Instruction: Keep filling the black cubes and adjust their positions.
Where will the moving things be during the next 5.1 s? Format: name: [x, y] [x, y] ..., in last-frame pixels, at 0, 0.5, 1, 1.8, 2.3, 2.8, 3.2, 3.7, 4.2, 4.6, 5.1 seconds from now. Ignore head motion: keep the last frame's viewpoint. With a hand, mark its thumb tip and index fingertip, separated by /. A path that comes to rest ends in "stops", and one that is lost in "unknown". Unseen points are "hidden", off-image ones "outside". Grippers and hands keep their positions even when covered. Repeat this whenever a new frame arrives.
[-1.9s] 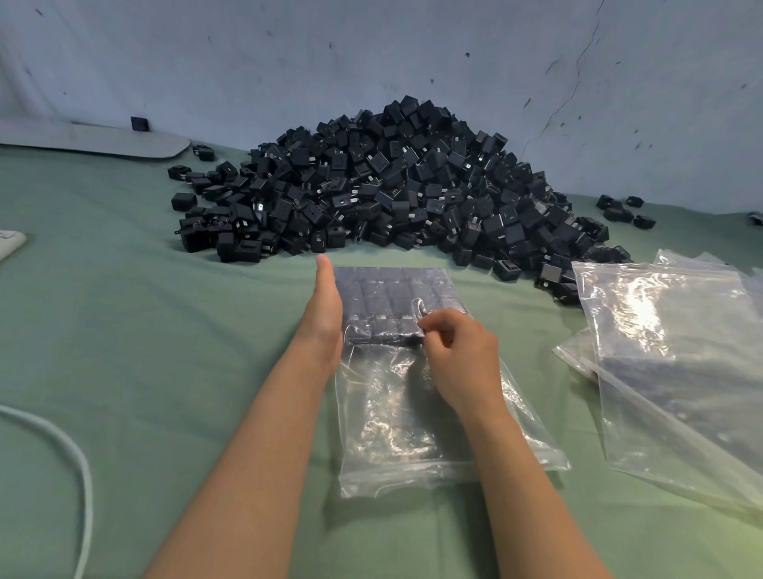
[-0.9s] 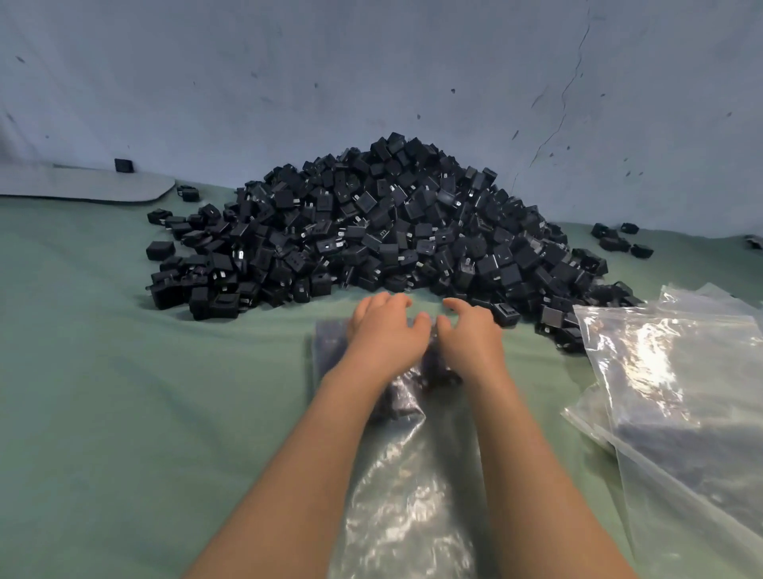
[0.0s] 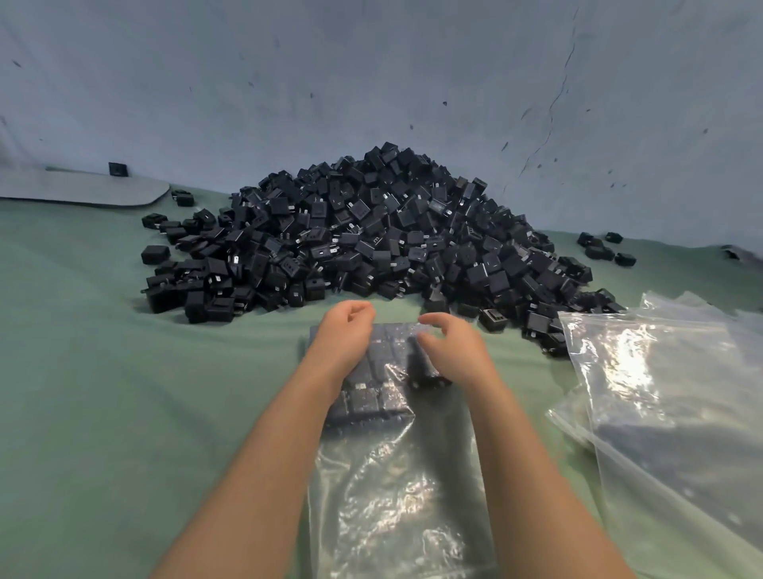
clear zip bag with rows of black chargers: [399, 442] [399, 442] [399, 442] [397, 433] [401, 419] [407, 428] [405, 427] [405, 430] stops
black cube charger: [435, 304] [431, 311] [389, 357] [504, 499] [464, 505] hidden hidden hidden hidden hidden hidden
left hand: [369, 305]/[376, 302] [374, 301]/[382, 298] [393, 324]/[407, 343] [452, 556]/[448, 520] [458, 470]/[449, 477] [444, 418]/[414, 394] [443, 419]/[410, 394] [445, 423]/[410, 396] [444, 424]/[412, 394] [446, 422]/[416, 399] [432, 457]/[419, 468]
right hand: [427, 332]/[421, 317] [429, 311]/[433, 301] [410, 362]/[395, 367] [488, 488]/[467, 460] [417, 517]/[394, 467] [407, 449]/[410, 408] [406, 455]/[404, 408] [404, 444]/[404, 404] [408, 444]/[401, 414] [409, 437]/[403, 410] [432, 567]/outside

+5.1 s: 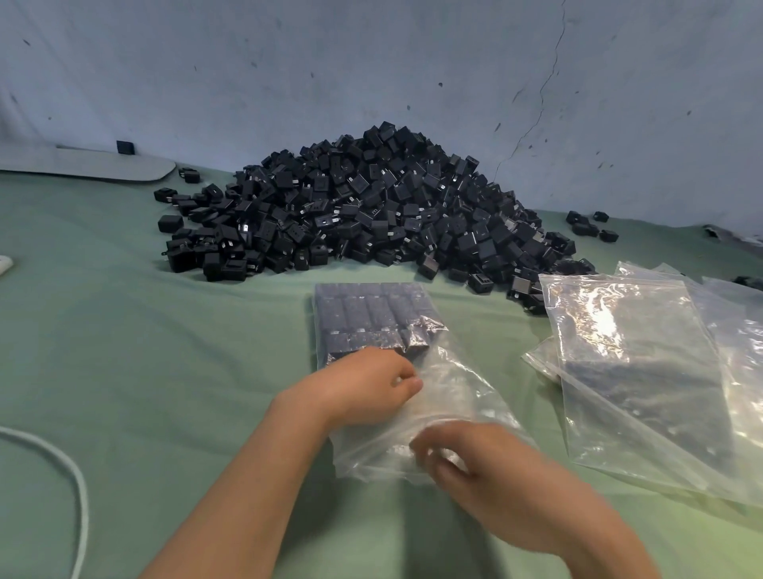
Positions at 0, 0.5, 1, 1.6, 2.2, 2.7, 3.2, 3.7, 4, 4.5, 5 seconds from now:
clear zip bag with rows of black chargers: [399, 370] [397, 382] [395, 381] [392, 386] [393, 384] [394, 379] [393, 378] [388, 386] [388, 386] [388, 386] [388, 357]
black cube charger: [428, 267] [428, 267] [428, 267] [428, 267] [428, 267] [428, 267] [428, 267] [415, 264] [405, 248] [437, 346] [485, 426]
left hand: [422, 380]/[411, 393] [403, 344]/[395, 308] [406, 340]/[399, 308] [354, 311]/[322, 290] [374, 331]/[331, 289] [376, 353]/[347, 289] [378, 352]/[360, 292] [384, 260]/[377, 241] [382, 230]/[384, 248] [425, 324]/[431, 353] [439, 402]/[447, 398]
right hand: [420, 450]/[415, 472] [426, 329]/[413, 323] [423, 334]/[410, 327] [419, 324]/[420, 310] [419, 328]/[419, 312] [403, 347]/[409, 317] [402, 345]/[410, 317] [408, 262]/[418, 260] [411, 256]/[397, 252] [425, 382]/[401, 363] [485, 444]/[458, 430]

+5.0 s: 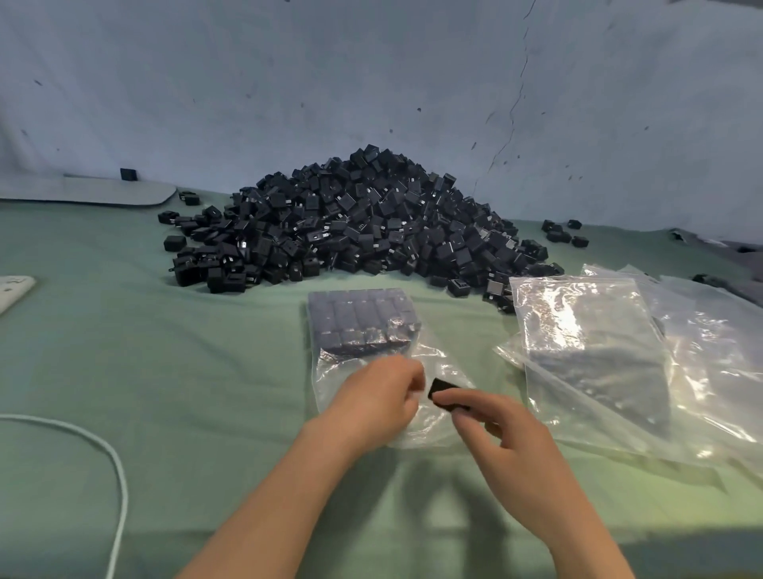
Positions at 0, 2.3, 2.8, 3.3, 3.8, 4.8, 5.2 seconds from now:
left hand: [415, 385]/[423, 383] [440, 350]/[429, 349] [361, 333]/[352, 304] [343, 344]/[319, 311] [337, 346]/[323, 314] [349, 333]/[331, 303] [400, 281]/[383, 263]
right hand: [449, 413]/[425, 400] [402, 388]/[399, 379] [428, 315]/[425, 311] [395, 340]/[409, 328] [396, 339]/[410, 326] [410, 316]/[411, 316] [445, 292]/[446, 282]

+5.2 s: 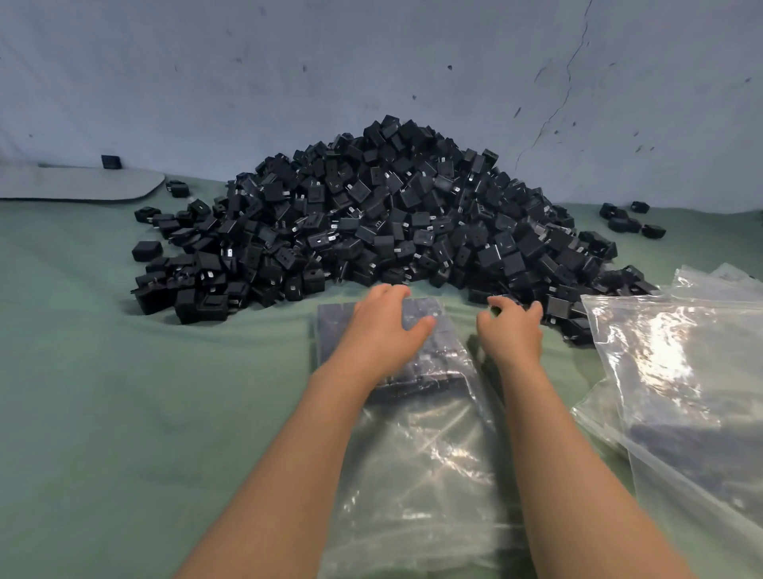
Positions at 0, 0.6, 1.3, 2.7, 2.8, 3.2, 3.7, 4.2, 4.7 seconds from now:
black cube charger: [498, 310] [392, 278] [394, 451] [369, 470] [364, 461] [347, 449] hidden hidden hidden
left hand: [432, 313]/[408, 282] [378, 273]/[418, 284] [381, 408]/[386, 406] [318, 359]/[325, 333] [324, 366]/[329, 336] [360, 398]/[341, 351] [365, 411]/[340, 350] [365, 412]/[334, 341] [365, 409]/[336, 340]
right hand: [491, 315]/[491, 299] [393, 308]/[369, 308] [391, 484]/[353, 462] [401, 481]/[376, 436] [369, 460]/[359, 442] [333, 444]/[337, 454] [342, 425]/[351, 423] [359, 418]/[363, 416] [360, 412]/[367, 401]

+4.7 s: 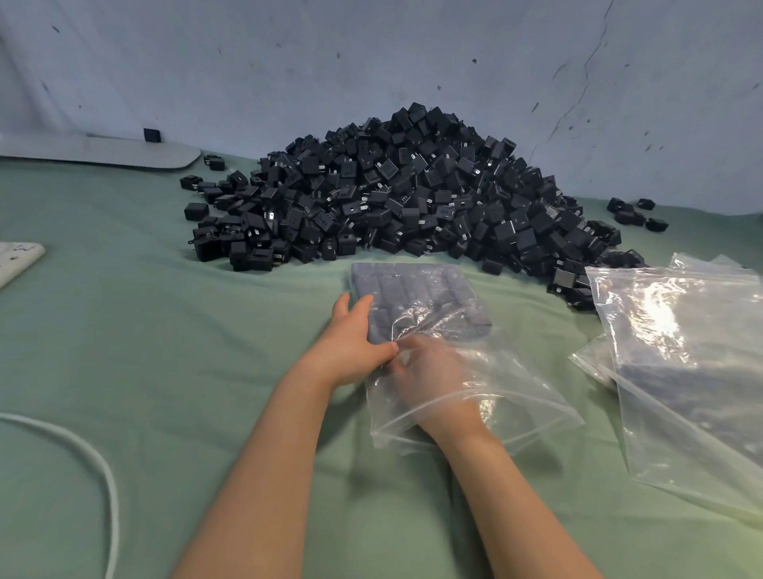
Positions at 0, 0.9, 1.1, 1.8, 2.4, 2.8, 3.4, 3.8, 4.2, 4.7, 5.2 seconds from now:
black cube charger: hidden hidden hidden hidden hidden hidden [344, 229] [374, 279] [425, 335] [492, 360] [449, 361]
left hand: [397, 343]/[371, 288] [404, 342]/[359, 293] [398, 343]/[359, 293] [383, 329]/[372, 306] [381, 327]/[366, 290] [360, 281]/[352, 258] [293, 248]/[291, 241] [366, 264]/[375, 260] [423, 308]/[426, 320] [460, 424]/[449, 405] [458, 377]/[457, 383]
right hand: [392, 346]/[396, 341] [461, 324]/[467, 310] [461, 326]/[469, 307] [459, 326]/[470, 305] [459, 326]/[470, 307] [399, 267]/[388, 257] [336, 230]/[333, 223] [386, 283]/[382, 275] [436, 364]/[426, 360] [493, 378]/[481, 359] [440, 401]/[423, 397]

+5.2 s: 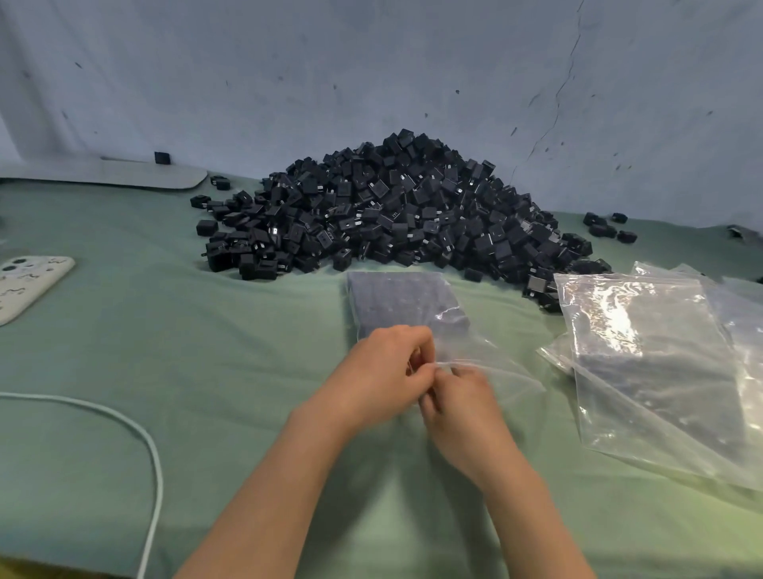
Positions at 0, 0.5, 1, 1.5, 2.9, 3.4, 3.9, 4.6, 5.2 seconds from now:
black cube charger: [429, 350] [405, 355] [408, 346] [411, 349] [408, 347] stops
left hand: [435, 362]/[433, 366] [376, 308]/[366, 291] [376, 328]/[362, 303] [380, 335]/[354, 305] [374, 336]/[354, 308] [372, 335]/[353, 308] [375, 333]/[352, 307] [382, 326]/[365, 301] [383, 329]/[362, 303]
right hand: [421, 385]/[409, 383] [424, 375]/[405, 344] [382, 347]/[391, 353] [386, 351]/[393, 347] [386, 352]/[405, 331] [380, 348]/[399, 347] [378, 348]/[399, 344] [380, 342]/[399, 344] [384, 338]/[404, 341]

